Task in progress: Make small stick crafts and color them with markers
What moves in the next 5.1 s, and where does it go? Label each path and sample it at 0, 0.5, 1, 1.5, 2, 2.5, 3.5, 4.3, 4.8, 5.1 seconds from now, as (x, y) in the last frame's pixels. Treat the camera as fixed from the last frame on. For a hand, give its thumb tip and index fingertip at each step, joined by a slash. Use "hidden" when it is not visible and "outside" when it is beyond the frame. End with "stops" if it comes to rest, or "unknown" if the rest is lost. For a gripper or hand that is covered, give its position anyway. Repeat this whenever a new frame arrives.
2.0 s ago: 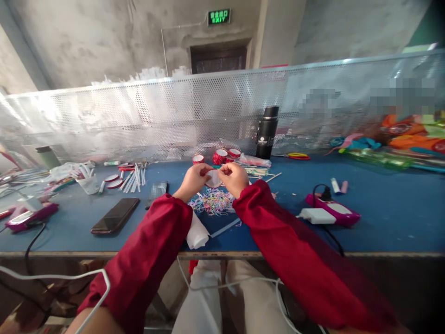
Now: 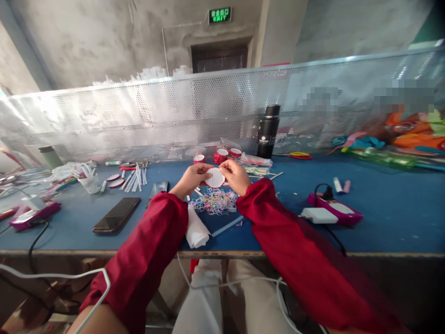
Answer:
small round red-and-white paper cup base: (215, 177) (212, 176) (211, 178) (212, 178) (206, 167) (203, 171) (210, 175) (204, 173) (210, 177) (206, 178)
left hand: (214, 176)/(214, 169) (210, 167)/(213, 168) (211, 168)/(211, 169) (211, 168)/(213, 168) (206, 168)/(204, 169) (200, 172)/(194, 165) (213, 177)/(214, 174) (205, 171)/(203, 173) (211, 176)/(209, 178) (209, 177)/(208, 179)
right hand: (220, 168)/(220, 169) (216, 172)/(217, 175) (215, 174)/(215, 176) (216, 174)/(217, 175) (224, 166)/(223, 170) (216, 187)/(214, 189) (212, 173)/(213, 176) (209, 175)/(211, 175) (214, 172)/(215, 175) (208, 175)/(213, 177)

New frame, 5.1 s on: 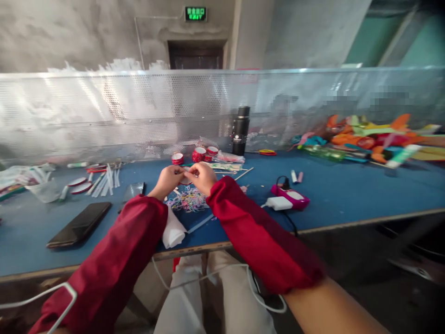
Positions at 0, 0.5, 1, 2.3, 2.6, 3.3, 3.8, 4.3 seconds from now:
left hand: (187, 174)/(187, 177) (187, 173)/(185, 178) (187, 174)/(187, 178) (190, 169)/(189, 169) (184, 171)/(185, 173) (187, 170)/(186, 170) (186, 169)/(183, 166) (188, 171)/(186, 170)
right hand: (186, 173)/(191, 174) (190, 169)/(191, 171) (192, 168)/(192, 172) (192, 169)/(194, 173) (188, 175)/(188, 178) (196, 162)/(200, 145) (186, 185)/(189, 162) (185, 188)/(187, 166)

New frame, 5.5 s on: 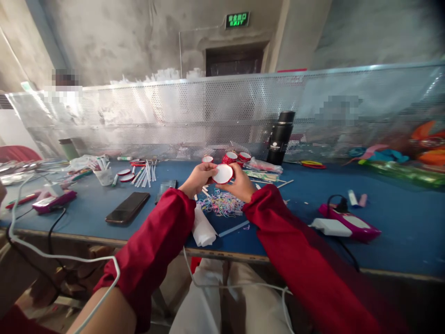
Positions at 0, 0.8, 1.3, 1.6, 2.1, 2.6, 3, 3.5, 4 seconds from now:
left hand: (221, 170)/(217, 168) (214, 167)/(211, 166) (218, 169)/(216, 168) (217, 168)/(217, 168) (215, 170)/(214, 171) (214, 171)/(215, 171) (224, 177)/(223, 167) (224, 181)/(226, 169) (221, 182)/(225, 170)
right hand: (214, 185)/(222, 169) (225, 168)/(223, 172) (225, 170)/(224, 177) (224, 172)/(224, 172) (224, 176)/(224, 177) (225, 175)/(225, 177) (232, 172)/(231, 165) stops

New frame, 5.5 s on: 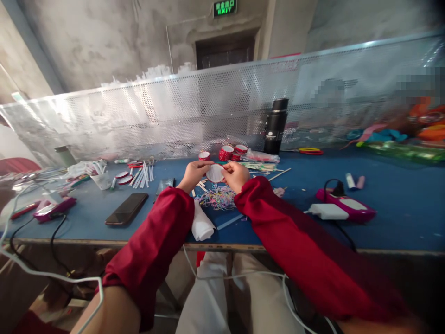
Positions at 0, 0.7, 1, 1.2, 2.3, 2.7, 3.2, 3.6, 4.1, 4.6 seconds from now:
small round red-and-white paper cup base: (215, 173) (222, 166) (221, 166) (221, 166) (214, 164) (214, 164) (218, 163) (217, 166) (214, 165) (211, 164)
left hand: (212, 167)/(214, 163) (220, 176)/(222, 163) (219, 177)/(221, 162) (220, 176)/(219, 161) (209, 161)/(212, 151) (206, 159)/(212, 151) (213, 163)/(212, 161) (213, 163)/(212, 160) (219, 175)/(216, 156) (216, 172)/(215, 159)
right hand: (221, 170)/(220, 169) (228, 165)/(225, 161) (228, 165)/(225, 161) (228, 165)/(226, 161) (216, 172)/(215, 171) (215, 172)/(214, 170) (223, 163)/(224, 157) (224, 162)/(222, 159) (224, 163)/(220, 159) (218, 167)/(216, 159)

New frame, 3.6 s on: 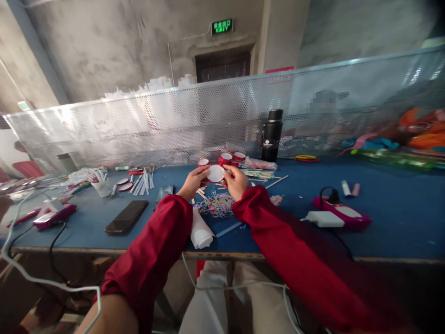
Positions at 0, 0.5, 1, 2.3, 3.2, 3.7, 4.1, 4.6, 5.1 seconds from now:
small round red-and-white paper cup base: (216, 173) (213, 173) (210, 171) (207, 189) stops
pink hot glue gun: (276, 200) (276, 200) (276, 200) (276, 200) (276, 200) (276, 200) (282, 219) (317, 183) (321, 211)
left hand: (212, 170)/(211, 167) (217, 182)/(215, 164) (215, 180)/(214, 166) (202, 175)/(206, 176) (194, 166)/(195, 176) (187, 153)/(190, 164) (227, 209)/(227, 223) (275, 231)/(276, 224) (305, 224)/(287, 206)
right hand: (222, 170)/(220, 166) (223, 171)/(219, 166) (217, 174)/(215, 167) (227, 169)/(225, 166) (296, 108)/(296, 99) (359, 239)/(347, 230) (274, 226)/(274, 219) (323, 196)/(306, 201) (310, 220)/(295, 218)

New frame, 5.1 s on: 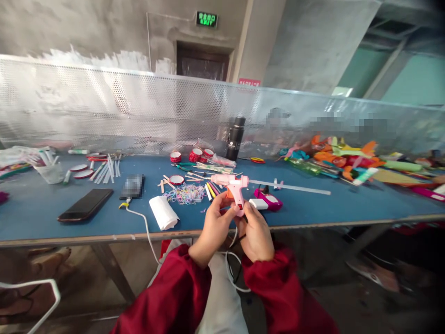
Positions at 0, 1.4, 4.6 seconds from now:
pink hot glue gun: (235, 187) (235, 194) (226, 184)
left hand: (242, 204)/(234, 193) (176, 241)/(184, 234) (188, 186)/(193, 185)
right hand: (245, 201)/(238, 201) (243, 198)/(242, 194) (215, 207)/(212, 207)

